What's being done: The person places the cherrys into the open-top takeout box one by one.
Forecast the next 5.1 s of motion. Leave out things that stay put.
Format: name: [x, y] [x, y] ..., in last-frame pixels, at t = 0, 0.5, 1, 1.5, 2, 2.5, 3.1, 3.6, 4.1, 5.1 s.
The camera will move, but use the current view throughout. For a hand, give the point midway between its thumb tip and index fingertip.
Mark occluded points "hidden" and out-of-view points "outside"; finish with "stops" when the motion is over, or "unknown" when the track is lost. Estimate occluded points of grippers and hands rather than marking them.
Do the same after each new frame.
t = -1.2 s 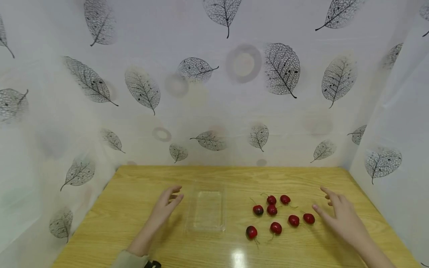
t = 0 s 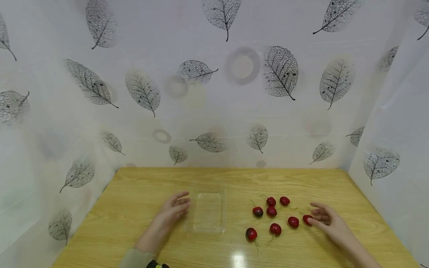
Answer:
dark red cherry: [308, 220] [308, 220] [308, 220] [308, 217] [309, 213] [304, 205] [291, 198] [277, 196] [264, 194] [242, 194]
right hand: [311, 211] [308, 215] [306, 218] [308, 217] [308, 214] [303, 205] [289, 199] [275, 197] [262, 195] [240, 194]

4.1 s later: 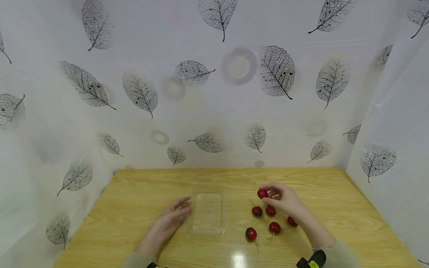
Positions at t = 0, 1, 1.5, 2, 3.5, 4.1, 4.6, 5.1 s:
dark red cherry: [263, 194] [241, 194] [232, 194] [220, 197] [211, 219] [216, 221] stops
right hand: [261, 194] [239, 194] [230, 195] [219, 198] [209, 218] [209, 214] [213, 208] [228, 197]

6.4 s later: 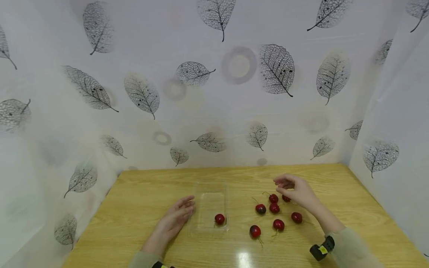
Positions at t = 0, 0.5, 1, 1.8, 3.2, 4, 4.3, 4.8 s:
dark red cherry: [286, 198] [286, 198] [286, 198] [286, 197] [286, 196] [281, 192] [275, 189] [265, 185]
right hand: [275, 185] [285, 188] [289, 192] [288, 195] [286, 196] [281, 192] [275, 189] [265, 184]

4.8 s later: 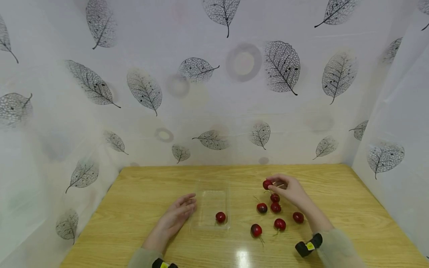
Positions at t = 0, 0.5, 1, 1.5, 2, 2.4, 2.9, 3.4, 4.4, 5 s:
dark red cherry: [267, 185] [262, 185] [255, 186] [247, 188] [237, 191] [231, 194] [222, 200] [216, 208] [214, 216] [208, 222]
right hand: [268, 184] [262, 184] [255, 185] [248, 187] [237, 190] [231, 193] [222, 199] [215, 207] [213, 216] [213, 215]

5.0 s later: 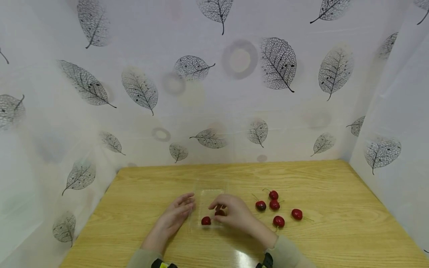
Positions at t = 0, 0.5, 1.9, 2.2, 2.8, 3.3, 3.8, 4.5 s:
right hand: [212, 214] [214, 209] [246, 193] [253, 193] [266, 193] [275, 196] [284, 201] [294, 206]

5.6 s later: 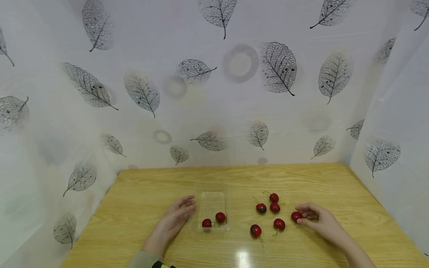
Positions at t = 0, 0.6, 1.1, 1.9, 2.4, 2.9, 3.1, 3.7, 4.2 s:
dark red cherry: [297, 217] [297, 216] [297, 215] [283, 201] [273, 193] [263, 188] [260, 188] [247, 189] [240, 190]
right hand: [296, 216] [296, 217] [296, 216] [281, 203] [272, 193] [262, 188] [259, 188] [247, 189] [239, 190]

